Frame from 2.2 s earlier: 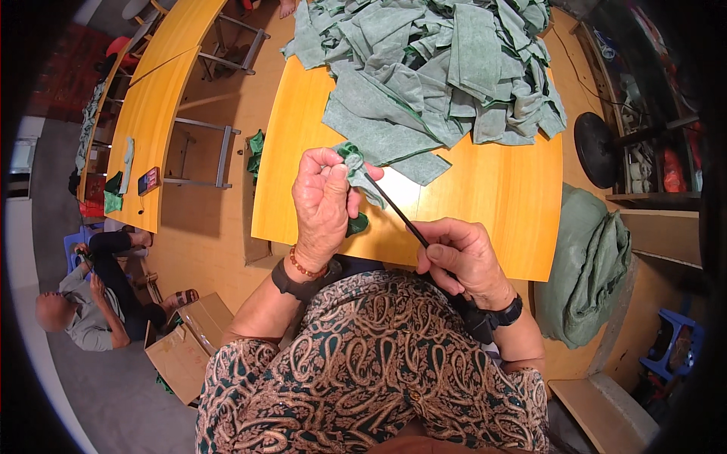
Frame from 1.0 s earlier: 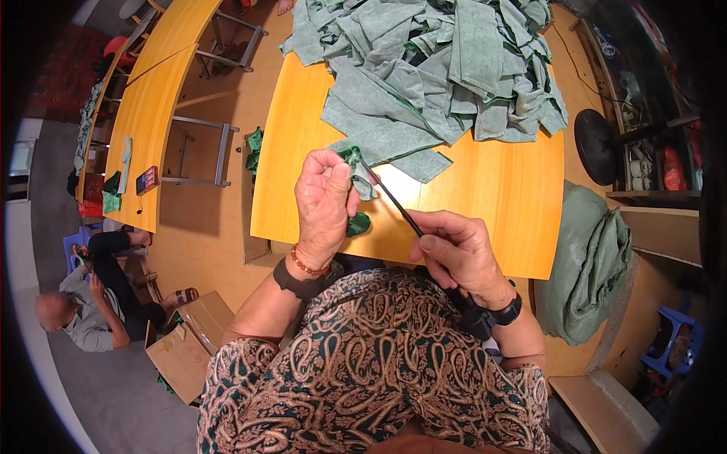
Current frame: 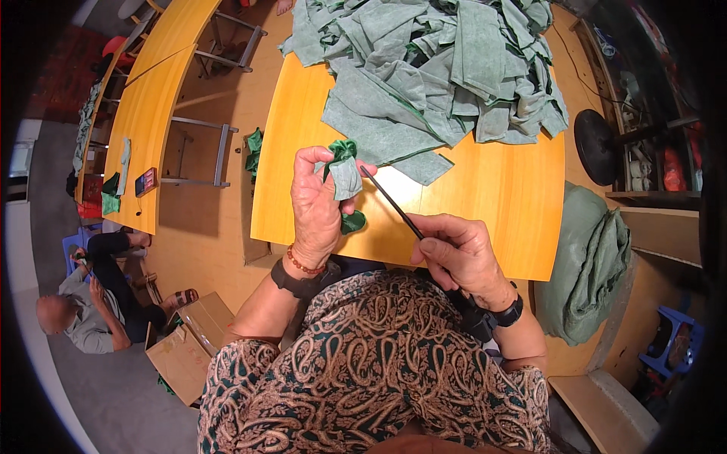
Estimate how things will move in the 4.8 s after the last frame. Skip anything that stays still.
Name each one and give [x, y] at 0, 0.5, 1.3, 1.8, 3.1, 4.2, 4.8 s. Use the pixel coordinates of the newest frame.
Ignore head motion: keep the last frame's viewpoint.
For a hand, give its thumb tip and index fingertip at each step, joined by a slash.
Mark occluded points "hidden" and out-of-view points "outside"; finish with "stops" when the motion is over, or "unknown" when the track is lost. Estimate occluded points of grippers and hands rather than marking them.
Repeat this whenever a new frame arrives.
thin black rod: [409, 222] [410, 228] [413, 236] [406, 272] [395, 349] hidden hidden
green velvet fabric sleeve: [345, 179] [364, 179] [355, 183] [355, 232] [360, 344] [355, 355] [356, 355]
left hand: [343, 166]/[330, 155] [363, 180]/[353, 171] [359, 181]/[348, 177] [358, 235]/[348, 230] [329, 339]/[338, 325] [327, 349]/[329, 335] [334, 348]/[330, 345]
right hand: [424, 245]/[408, 221] [420, 240]/[402, 219] [432, 260]/[415, 239] [420, 290]/[405, 269] [405, 358]/[392, 344] [403, 363]/[386, 353] [400, 363]/[383, 354]

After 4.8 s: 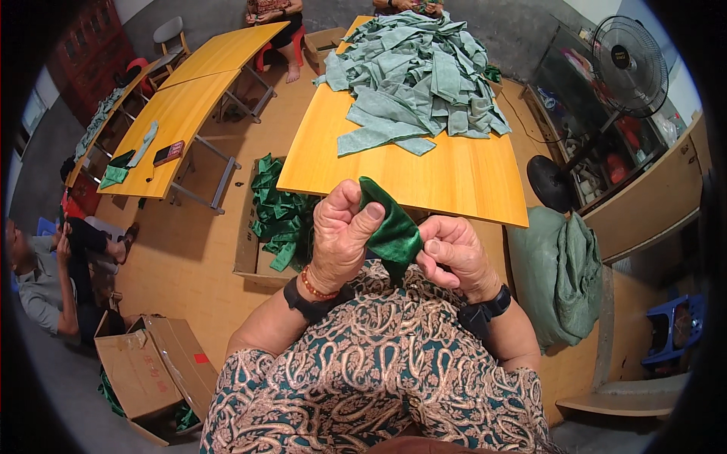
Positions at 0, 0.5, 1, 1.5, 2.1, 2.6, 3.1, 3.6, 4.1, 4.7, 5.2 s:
thin black rod: hidden hidden hidden [414, 233] [400, 217] [380, 131] [420, 83] [424, 160] [412, 162] stops
green velvet fabric sleeve: [392, 230] [390, 221] [379, 215] [382, 211] [323, 168] hidden hidden hidden hidden hidden hidden
green velvet fabric sleeve: [376, 135] [376, 135] [376, 135] [376, 135] [376, 135] [374, 133] [399, 105] [393, 167] [376, 158] [384, 176] [397, 189]
left hand: [377, 204]/[372, 206] [378, 197]/[374, 198] [378, 195]/[379, 192] [359, 178]/[366, 182] [282, 137]/[298, 131] [237, 172]/[237, 172] [266, 163]/[270, 156] [384, 155]/[392, 155] [378, 151]/[375, 153] [377, 154]/[368, 154] [388, 173]/[383, 172]
right hand: [433, 244]/[415, 241] [429, 233]/[413, 233] [420, 233]/[405, 232] [426, 231]/[413, 231] [422, 215]/[417, 212] [382, 144]/[384, 133] [403, 89]/[407, 88] [412, 137]/[408, 151] [407, 172]/[395, 171] [391, 167]/[389, 171] [396, 172]/[396, 180]

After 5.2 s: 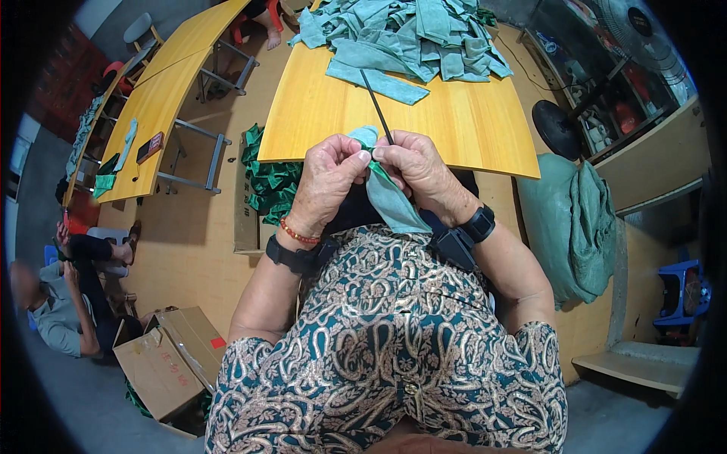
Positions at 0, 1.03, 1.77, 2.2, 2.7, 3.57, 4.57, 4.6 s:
thin black rod: [389, 136] [391, 130] [390, 131] [403, 127] [401, 124] [398, 127] [406, 128] [407, 128]
green velvet fabric sleeve: [379, 176] [375, 165] [368, 149] [375, 144] [367, 147] [382, 165] [411, 178] [412, 178]
left hand: [367, 154]/[362, 153] [363, 144]/[354, 145] [365, 144]/[366, 132] [367, 144]/[378, 140] [349, 131]/[361, 133] [369, 147]/[371, 129] [384, 164]/[380, 154] [383, 165]/[381, 155]
right hand: [377, 153]/[379, 162] [374, 150]/[373, 150] [374, 144]/[373, 150] [386, 138]/[383, 141] [377, 148]/[385, 140] [383, 149]/[386, 157] [396, 148]/[391, 157] [396, 148]/[391, 158]

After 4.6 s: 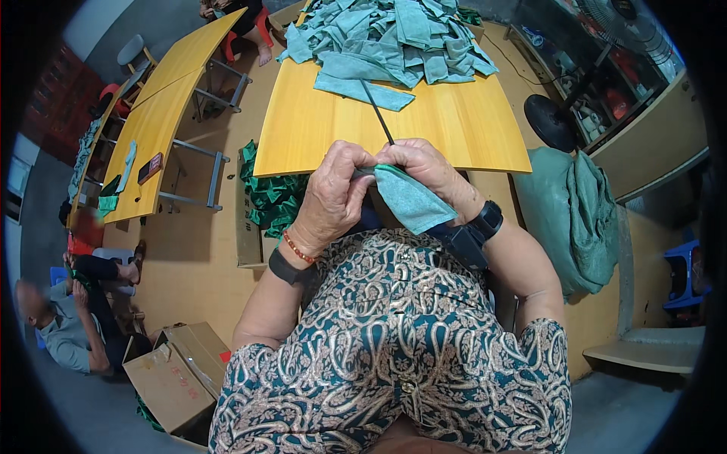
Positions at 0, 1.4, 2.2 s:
green velvet fabric sleeve: [395, 187] [383, 196] [341, 174]
left hand: [368, 176]/[363, 167] [366, 170]/[358, 165] [356, 172]/[348, 152]

